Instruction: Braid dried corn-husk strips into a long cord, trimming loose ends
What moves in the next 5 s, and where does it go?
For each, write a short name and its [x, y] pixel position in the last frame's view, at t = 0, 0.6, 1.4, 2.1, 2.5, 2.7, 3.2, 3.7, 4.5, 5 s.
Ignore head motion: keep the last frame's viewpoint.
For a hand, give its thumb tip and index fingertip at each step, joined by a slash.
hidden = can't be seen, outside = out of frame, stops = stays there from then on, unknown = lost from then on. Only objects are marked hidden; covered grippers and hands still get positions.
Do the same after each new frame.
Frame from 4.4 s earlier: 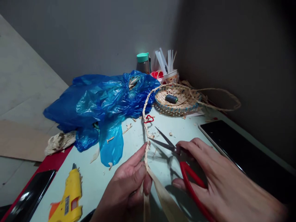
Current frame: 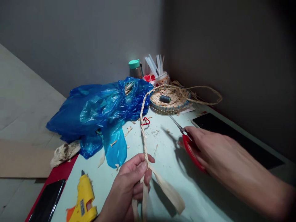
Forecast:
red-handled scissors: [187, 137] [185, 130] stops
braided corn-husk cord: [142, 129] [143, 132] [145, 138] [142, 138] [143, 136] [144, 135] [136, 132] [129, 128] [128, 129] [128, 131]
left hand: [148, 162]/[152, 162] [156, 165]/[154, 152] [158, 185]/[164, 194] [161, 171]/[164, 167] [155, 172]/[157, 177] [157, 170]/[159, 177] [140, 166]/[141, 167] [124, 163]/[120, 162] [125, 162]/[123, 160] [128, 164]/[127, 158]
right hand: [185, 145]/[190, 146] [154, 159]/[152, 168] [153, 168]/[160, 183] [155, 175]/[150, 182] [169, 181]/[162, 178] [181, 195]/[162, 188] [163, 198]/[164, 205] [154, 144]/[148, 132] [146, 167]/[138, 148] outside/[178, 219]

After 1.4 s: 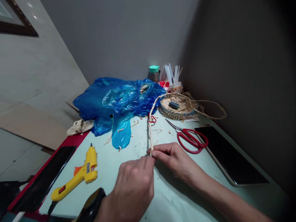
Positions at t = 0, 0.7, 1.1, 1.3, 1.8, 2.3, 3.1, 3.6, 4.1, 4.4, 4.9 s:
braided corn-husk cord: [150, 128] [149, 126] [148, 128] [149, 127] [145, 121] [140, 116] [140, 117] [139, 119] [144, 120] [144, 121] [144, 126]
left hand: [152, 166]/[155, 174] [158, 153]/[161, 154] [151, 157]/[152, 161] [154, 155]/[154, 162] [142, 146]/[143, 148] [130, 141]/[127, 139] [130, 141]/[130, 139] [132, 143]/[133, 139] [142, 149]/[141, 147] [144, 150]/[143, 151] [149, 155]/[152, 154]
right hand: [151, 153]/[153, 165] [153, 155]/[147, 160] [161, 168]/[155, 165] [169, 181]/[154, 171] [155, 168]/[155, 175] [155, 138]/[152, 128] [144, 153]/[141, 138] [178, 215]/[162, 194] unknown

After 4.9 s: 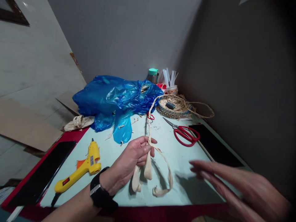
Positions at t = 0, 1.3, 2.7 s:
braided corn-husk cord: [148, 120] [154, 123] [152, 123]
left hand: [154, 145]/[156, 144] [157, 165]/[161, 160] [158, 150]/[158, 155]
right hand: [209, 181]/[192, 163] [159, 151]/[154, 159] [155, 173]/[152, 172]

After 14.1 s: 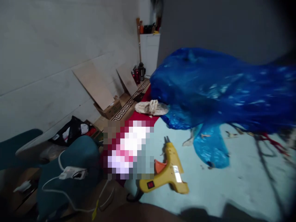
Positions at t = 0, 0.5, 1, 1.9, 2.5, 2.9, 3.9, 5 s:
red string: [273, 142] [273, 142] [273, 142] [273, 142] [276, 130] [275, 130] outside [286, 129]

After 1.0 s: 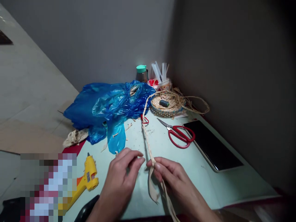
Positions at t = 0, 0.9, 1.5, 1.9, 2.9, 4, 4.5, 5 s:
braided corn-husk cord: [143, 126] [139, 116] [138, 108] [141, 108] [145, 104] [147, 105] [145, 105] [141, 111]
red string: [146, 121] [146, 121] [143, 113] [145, 113] [145, 109] [140, 112] [138, 115] [146, 117]
left hand: [145, 163]/[148, 166] [143, 119]/[143, 121] [143, 112]/[142, 114] [143, 111]/[142, 112] [144, 113]/[142, 116] unknown
right hand: [155, 161]/[152, 172] [159, 156]/[158, 158] [145, 111]/[146, 116] [147, 110]/[148, 113] [144, 106]/[145, 105] [145, 109]/[147, 108] [144, 107]/[145, 107] [147, 118]/[144, 115]

